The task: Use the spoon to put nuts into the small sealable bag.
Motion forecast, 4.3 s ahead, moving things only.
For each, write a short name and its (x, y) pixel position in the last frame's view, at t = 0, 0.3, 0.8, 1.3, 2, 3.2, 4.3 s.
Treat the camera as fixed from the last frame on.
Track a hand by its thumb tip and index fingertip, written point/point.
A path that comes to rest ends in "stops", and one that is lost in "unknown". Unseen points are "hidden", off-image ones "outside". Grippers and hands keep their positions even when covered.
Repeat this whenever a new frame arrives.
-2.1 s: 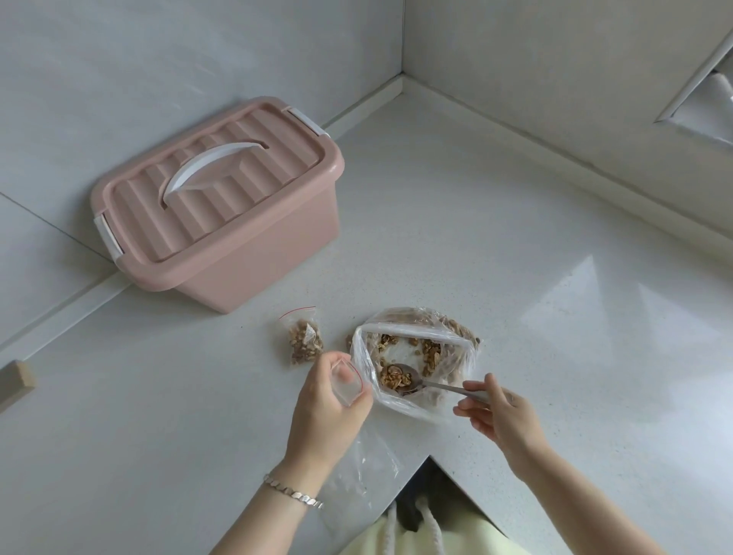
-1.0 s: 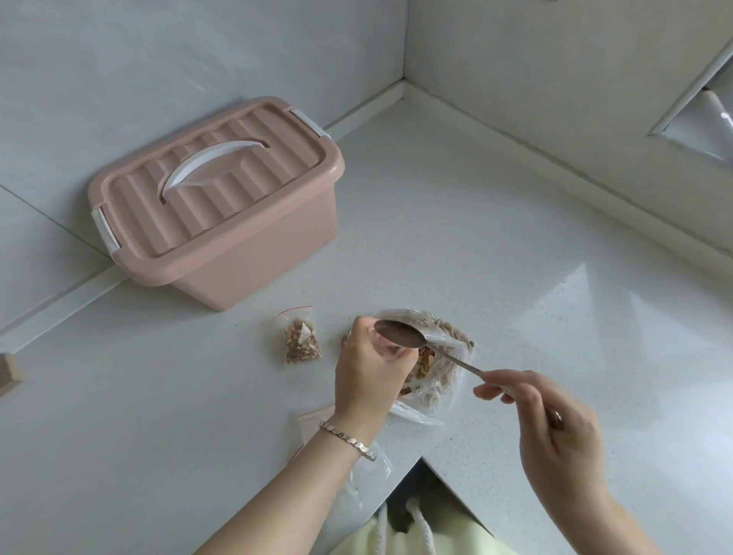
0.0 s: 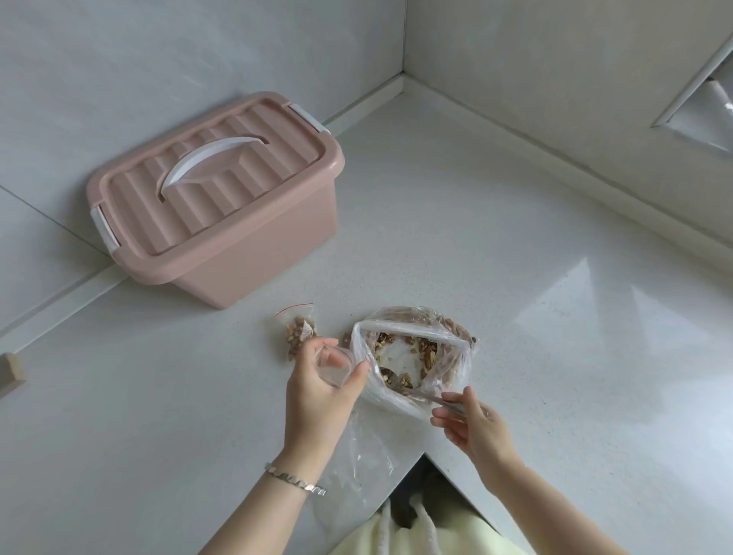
metal spoon: (426, 396) (456, 381) (475, 354) (473, 344) (441, 392) (475, 353) (442, 384)
small clear zip bag: (336, 366) (356, 361) (398, 358) (383, 356) (345, 361) (364, 358) (345, 363)
left hand: (369, 363)/(347, 347) (384, 361)/(365, 345) (424, 359)/(400, 337) (408, 355)/(387, 342) (380, 362)/(356, 346) (392, 358)/(369, 344) (373, 361)/(355, 350)
right hand: (465, 388)/(440, 400) (505, 374)/(476, 387) (545, 323)/(500, 351) (527, 329)/(489, 347) (474, 376)/(453, 394) (521, 332)/(486, 354) (483, 374)/(457, 385)

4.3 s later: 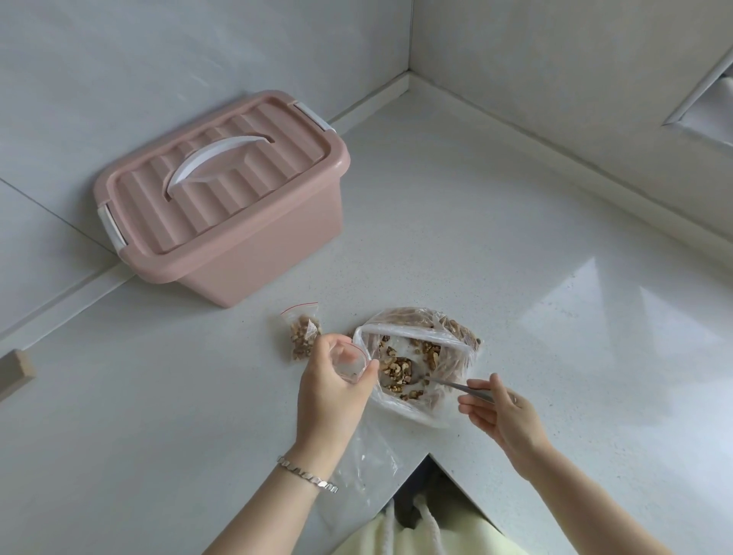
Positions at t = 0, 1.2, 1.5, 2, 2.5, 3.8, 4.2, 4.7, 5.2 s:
metal spoon: (447, 385) (479, 348) (465, 378) (428, 401) (473, 364) (419, 380) (465, 380) (449, 358) (478, 338)
small clear zip bag: (349, 363) (360, 367) (343, 372) (340, 372) (370, 368) (361, 374) (363, 372) (370, 372) (334, 379)
left hand: (378, 361)/(359, 350) (390, 363)/(370, 351) (374, 365)/(355, 353) (370, 364)/(351, 352) (394, 368)/(377, 352) (382, 375)/(367, 363) (383, 375)/(368, 360) (398, 379)/(377, 351) (371, 365)/(348, 354)
right hand: (488, 375)/(462, 385) (524, 318)/(492, 344) (491, 365)/(474, 380) (464, 390)/(438, 404) (535, 344)/(498, 365) (453, 370)/(432, 382) (515, 363)/(483, 380) (505, 317)/(466, 350) (558, 298)/(503, 330)

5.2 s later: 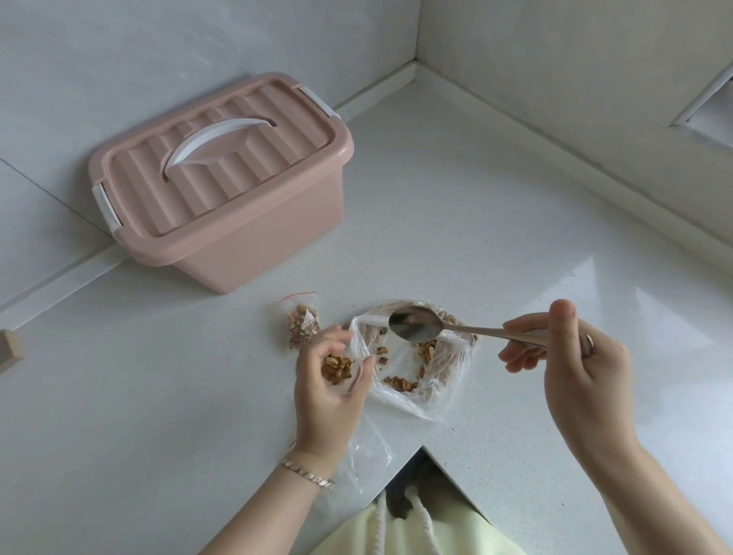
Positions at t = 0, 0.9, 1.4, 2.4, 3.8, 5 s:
metal spoon: (481, 332) (458, 366) (448, 379) (465, 391) (472, 404) (493, 403)
small clear zip bag: (337, 367) (285, 327) (286, 333) stops
small clear zip bag: hidden (331, 429) (332, 428) (419, 332) (418, 364) (416, 362)
left hand: (370, 356)/(347, 344) (308, 351)/(288, 321) (316, 405)/(313, 402) (422, 335)/(430, 340) (424, 359)/(426, 380) (456, 417)/(426, 301)
right hand: (565, 293)/(506, 324) (494, 341)/(473, 373) (476, 354)/(465, 389) (423, 338)/(415, 343) (421, 365)/(418, 385) (432, 360)/(437, 372)

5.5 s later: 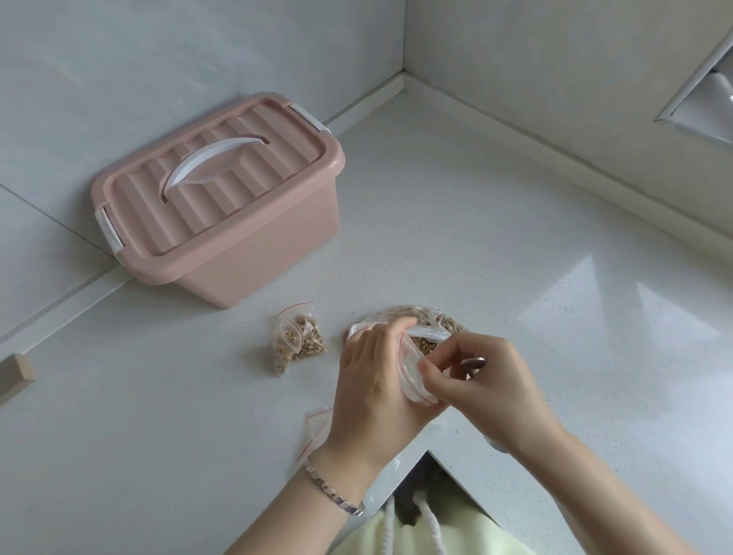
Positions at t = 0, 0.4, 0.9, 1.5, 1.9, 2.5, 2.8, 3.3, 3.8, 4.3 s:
metal spoon: (484, 400) (464, 366) (479, 362) (456, 354) (457, 360) (432, 390) (451, 386) (461, 352) (467, 356) (446, 385)
small clear zip bag: (415, 370) (410, 369) (339, 372) (338, 372) (338, 371) (338, 382) (346, 382) (380, 356) (373, 352) (335, 377)
left hand: (456, 378)/(414, 316) (440, 373)/(415, 334) (369, 376)/(353, 359) (369, 372)/(342, 337) (365, 373)/(346, 338) (366, 379)/(354, 359) (371, 385)/(362, 366) (407, 358)/(387, 340) (400, 353)/(379, 335) (371, 380)/(342, 355)
right hand: (416, 366)/(424, 379) (424, 361)/(422, 366) (498, 343)/(483, 366) (447, 358)/(440, 343) (481, 376)/(467, 367) (460, 387)/(438, 392) (488, 384)/(463, 390) (531, 336)/(477, 350) (529, 360)/(489, 364) (472, 388)/(455, 393)

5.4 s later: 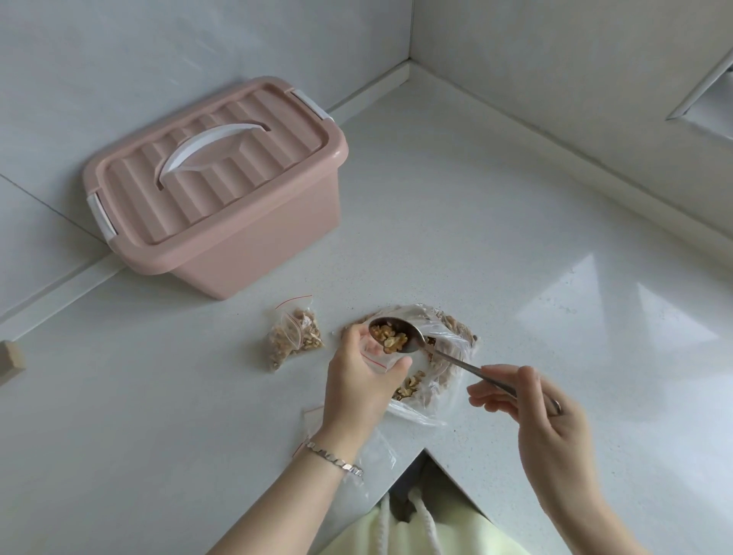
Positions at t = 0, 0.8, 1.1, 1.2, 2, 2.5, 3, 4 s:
metal spoon: (458, 363) (464, 370) (460, 387) (456, 391) (475, 374) (453, 381) (461, 373) (471, 380)
small clear zip bag: (379, 356) (357, 369) (344, 378) (343, 377) (363, 376) (379, 361) (331, 374) (360, 372)
left hand: (409, 355)/(380, 327) (386, 371)/(369, 350) (377, 379)/(354, 355) (378, 379)/(354, 354) (391, 377)/(373, 356) (405, 361)/(388, 340) (359, 372)/(341, 352) (385, 372)/(367, 350)
right hand: (540, 371)/(476, 365) (495, 373)/(474, 377) (486, 385)/(470, 394) (488, 386)/(470, 397) (533, 366)/(495, 379) (517, 388)/(472, 383) (491, 377)/(470, 382) (528, 374)/(490, 385)

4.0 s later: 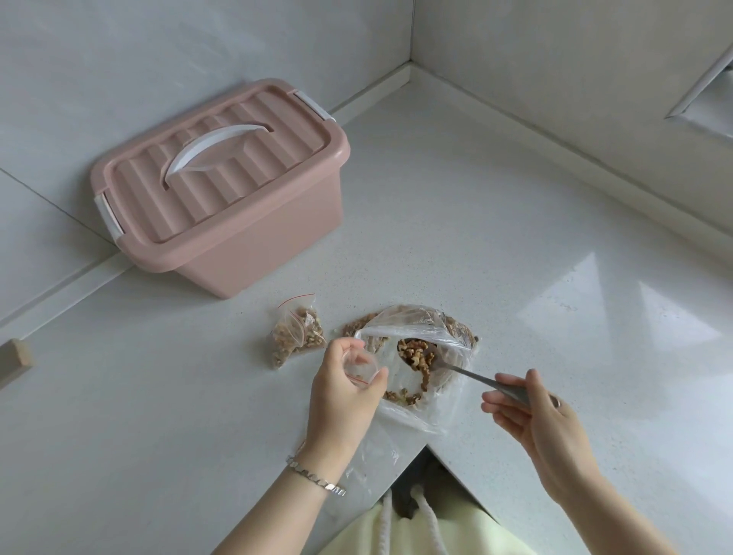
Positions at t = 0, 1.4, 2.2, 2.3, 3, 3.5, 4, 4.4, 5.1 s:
metal spoon: (472, 375) (449, 354) (482, 345) (496, 339) (450, 389) (423, 417) (465, 372) (448, 352) (476, 353)
small clear zip bag: (362, 367) (389, 351) (385, 345) (380, 349) (324, 377) (330, 372) (351, 366) (380, 349) (370, 348)
left hand: (387, 367)/(369, 346) (414, 347)/(392, 333) (412, 337)/(395, 318) (407, 334)/(386, 313) (355, 371)/(329, 341) (360, 365)/(336, 336) (379, 366)/(358, 334) (407, 347)/(382, 324) (396, 346)/(375, 318)
right hand: (528, 369)/(491, 380) (527, 361)/(471, 364) (574, 373)/(513, 362) (583, 367)/(519, 355) (480, 388)/(461, 397) (457, 410)/(432, 422) (515, 357)/(482, 374) (529, 353)/(466, 358) (537, 362)/(494, 368)

